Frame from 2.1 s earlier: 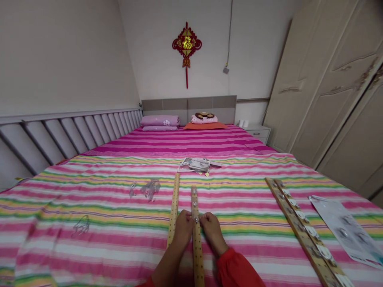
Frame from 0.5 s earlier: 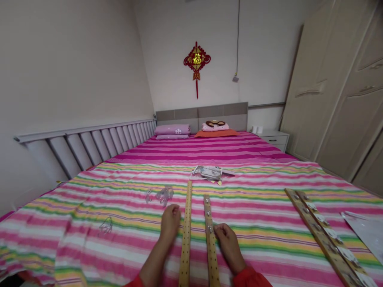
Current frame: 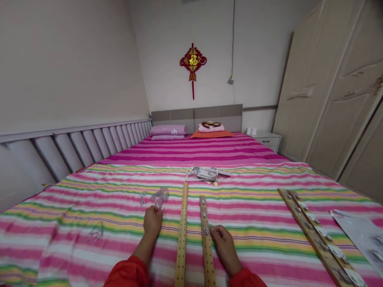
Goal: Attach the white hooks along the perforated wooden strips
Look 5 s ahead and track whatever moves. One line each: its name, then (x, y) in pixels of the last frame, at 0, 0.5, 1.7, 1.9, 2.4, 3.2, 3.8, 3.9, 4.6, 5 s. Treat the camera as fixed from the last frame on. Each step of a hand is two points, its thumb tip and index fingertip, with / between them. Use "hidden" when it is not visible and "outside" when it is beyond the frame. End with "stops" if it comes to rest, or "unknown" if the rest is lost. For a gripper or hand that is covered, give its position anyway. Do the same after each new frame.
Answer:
clear adhesive hook: (157, 204) (159, 214) (204, 261) (209, 269) (211, 273) (208, 255) stops
clear adhesive hook: hidden (163, 210) (165, 220) stops
left hand: (159, 210)/(159, 212) (156, 215)/(155, 218) (205, 272)/(201, 274) (208, 281)/(206, 283) (208, 275)/(206, 272) (203, 250)/(203, 247) (202, 249)/(205, 248) (203, 249)/(204, 248) (203, 252)/(205, 248) (180, 231)/(182, 226)
right hand: (211, 226)/(213, 236) (210, 227)/(213, 235) (209, 269)/(209, 272) (215, 275)/(214, 283) (215, 267)/(218, 278) (209, 249)/(214, 259) (209, 245)/(215, 254) (210, 245)/(215, 254) (208, 251)/(215, 250) (214, 250)/(218, 250)

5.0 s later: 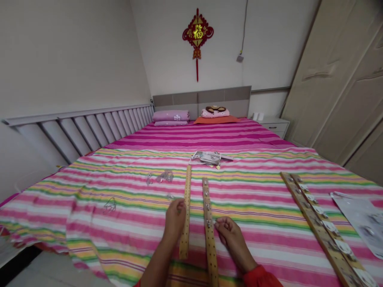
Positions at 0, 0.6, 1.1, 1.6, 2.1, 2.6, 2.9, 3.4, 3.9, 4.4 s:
clear adhesive hook: (170, 197) (170, 198) (171, 203) (193, 228) (206, 256) (211, 253) (210, 257) (213, 249) (211, 244) (211, 244)
left hand: (184, 206)/(186, 202) (169, 199)/(171, 197) (171, 206)/(169, 204) (193, 234)/(191, 231) (197, 257)/(205, 266) (204, 244)/(206, 231) (213, 257)/(207, 256) (212, 243)/(211, 245) (209, 237)/(208, 237) (208, 237)/(206, 235)
right hand: (215, 221)/(218, 222) (215, 221)/(218, 222) (216, 222)/(218, 223) (217, 231)/(217, 230) (210, 259)/(206, 235) (219, 257)/(214, 256) (218, 264)/(215, 262) (216, 245)/(221, 257) (213, 235)/(220, 247) (213, 234)/(220, 245)

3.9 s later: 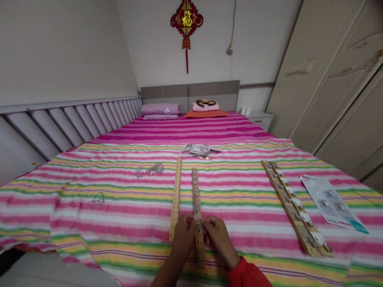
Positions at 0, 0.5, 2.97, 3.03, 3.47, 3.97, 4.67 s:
clear adhesive hook: hidden hidden (141, 188) (146, 192) (179, 221) (204, 254) (201, 254)
left hand: (197, 220)/(196, 220) (196, 220)/(194, 219) (139, 190)/(141, 192) (143, 195)/(145, 196) (173, 226)/(176, 223) (202, 256)/(202, 253) (200, 250)/(196, 251)
right hand: (200, 218)/(206, 228) (200, 217)/(207, 226) (207, 212)/(208, 216) (207, 212)/(208, 216) (209, 217)/(209, 222) (209, 251)/(209, 258) (204, 249)/(209, 259)

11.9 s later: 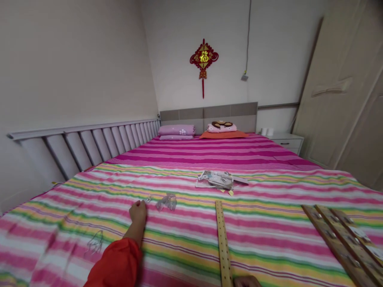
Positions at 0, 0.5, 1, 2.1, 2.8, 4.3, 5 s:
clear adhesive hook: (147, 200) (145, 207) (173, 237) outside outside (220, 206) (220, 208)
left hand: (142, 201)/(143, 202) (142, 206)/(144, 209) (171, 238)/(170, 230) outside (220, 283)/(226, 283) (219, 204)/(218, 205) (218, 206)/(216, 204)

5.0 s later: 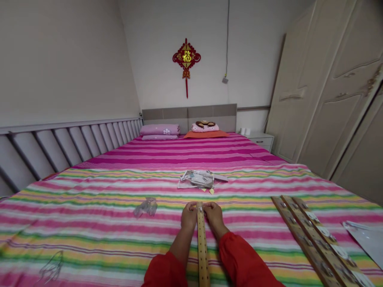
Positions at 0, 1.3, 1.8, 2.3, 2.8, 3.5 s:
clear adhesive hook: hidden hidden (163, 259) (171, 261) (181, 277) outside
clear adhesive hook: hidden hidden (170, 251) (171, 241) stops
right hand: (202, 204)/(204, 207) (209, 226)/(209, 234) (208, 237)/(208, 240) (180, 258)/(177, 258) (189, 272)/(186, 263) outside

